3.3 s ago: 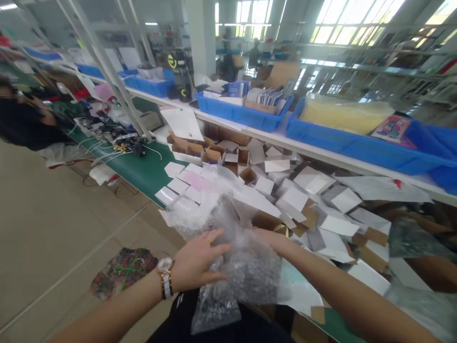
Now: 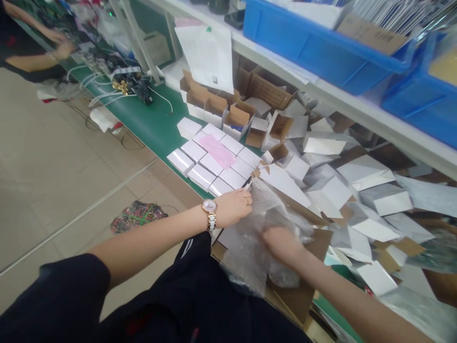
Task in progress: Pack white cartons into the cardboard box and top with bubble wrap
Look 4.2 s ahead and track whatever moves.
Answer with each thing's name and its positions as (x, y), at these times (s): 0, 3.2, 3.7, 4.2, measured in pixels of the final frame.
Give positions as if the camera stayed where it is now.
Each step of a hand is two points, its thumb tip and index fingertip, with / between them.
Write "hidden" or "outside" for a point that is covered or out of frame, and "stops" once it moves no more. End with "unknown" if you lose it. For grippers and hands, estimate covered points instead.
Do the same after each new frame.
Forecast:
clear bubble wrap sheet: (258, 238) hidden hidden (288, 230)
right hand: (271, 241)/(267, 245) (309, 278)/(310, 281) (316, 282)/(316, 292) (353, 250)/(354, 242)

